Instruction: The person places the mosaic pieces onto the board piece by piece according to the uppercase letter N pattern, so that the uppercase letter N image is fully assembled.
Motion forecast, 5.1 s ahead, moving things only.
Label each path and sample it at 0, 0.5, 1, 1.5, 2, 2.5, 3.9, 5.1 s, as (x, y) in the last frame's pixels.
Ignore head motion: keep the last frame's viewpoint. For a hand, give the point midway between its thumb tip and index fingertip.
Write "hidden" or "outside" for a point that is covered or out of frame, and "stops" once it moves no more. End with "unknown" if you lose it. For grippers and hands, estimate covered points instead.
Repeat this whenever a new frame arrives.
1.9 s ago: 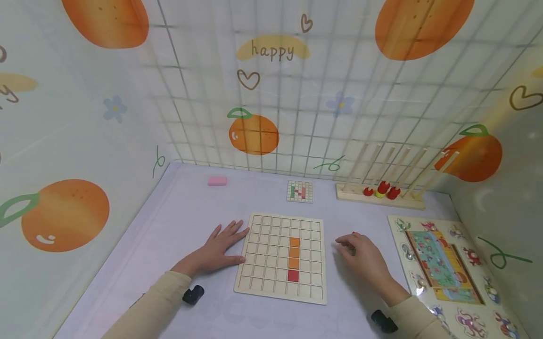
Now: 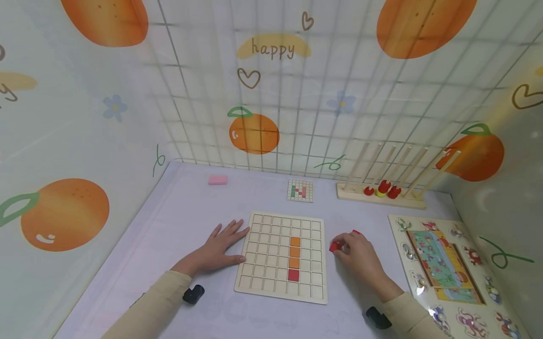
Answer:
red square mosaic tile: (333, 247) (333, 249) (328, 248) (316, 251) (300, 254) (287, 259) stops
right hand: (332, 248) (331, 248) (326, 247) (314, 250) (297, 254) (285, 258) (281, 262) (298, 256)

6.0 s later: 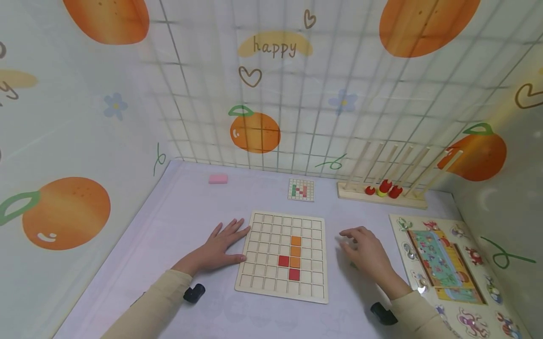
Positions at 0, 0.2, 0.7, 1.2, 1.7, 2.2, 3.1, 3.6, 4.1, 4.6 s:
red square mosaic tile: hidden hidden (357, 233) (345, 238) (337, 243) (336, 245) (327, 241) (311, 242) (293, 244) (279, 247)
right hand: (338, 239) (345, 236) (352, 235) (341, 240) (336, 244) (335, 245) (324, 241) (308, 241) (291, 244) (277, 246)

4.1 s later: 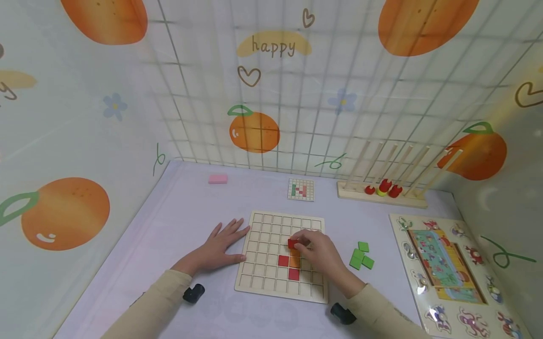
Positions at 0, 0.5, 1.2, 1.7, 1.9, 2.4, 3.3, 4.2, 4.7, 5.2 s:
red square mosaic tile: (293, 244) (279, 247) (273, 249) stops
green square mosaic tile: (356, 263) (356, 263) (356, 263) (356, 263) (356, 263) (356, 263) hidden (351, 261) (338, 255) (337, 256)
right hand: (291, 243) (277, 246) (271, 249) (272, 248) (272, 248) (279, 247) (324, 253) (349, 263) (336, 255) (335, 257)

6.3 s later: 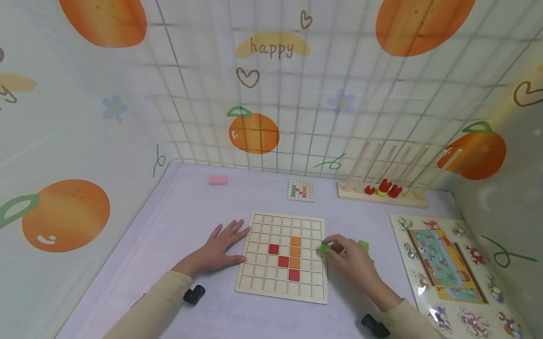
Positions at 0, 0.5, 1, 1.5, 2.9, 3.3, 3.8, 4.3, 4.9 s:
green square mosaic tile: (324, 248) (307, 244) (291, 241) (276, 239) (264, 237) stops
right hand: (322, 247) (304, 243) (290, 240) (274, 237) (262, 238) (263, 237) (265, 237) (279, 240) (303, 245)

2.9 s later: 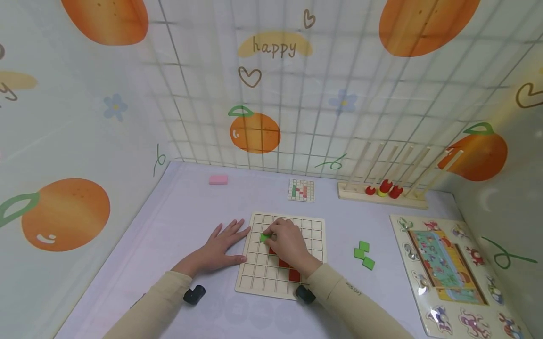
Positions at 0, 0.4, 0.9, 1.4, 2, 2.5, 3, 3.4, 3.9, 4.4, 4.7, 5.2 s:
green square mosaic tile: (369, 263) (369, 263) (369, 263) (369, 263) (369, 263) (369, 263) (369, 263) (368, 262) (356, 265) (345, 261) stops
right hand: (263, 238) (264, 237) (266, 237) (279, 240) (304, 246) (332, 250) (355, 258) (363, 262) (352, 265) (343, 262) (342, 262) (339, 258)

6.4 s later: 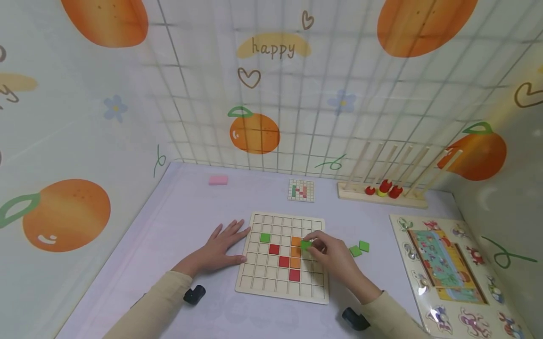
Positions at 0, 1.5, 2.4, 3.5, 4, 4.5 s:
green square mosaic tile: (305, 246) (262, 247) stops
right hand: (303, 246) (260, 247) (261, 249) (291, 251) (318, 249) (342, 250)

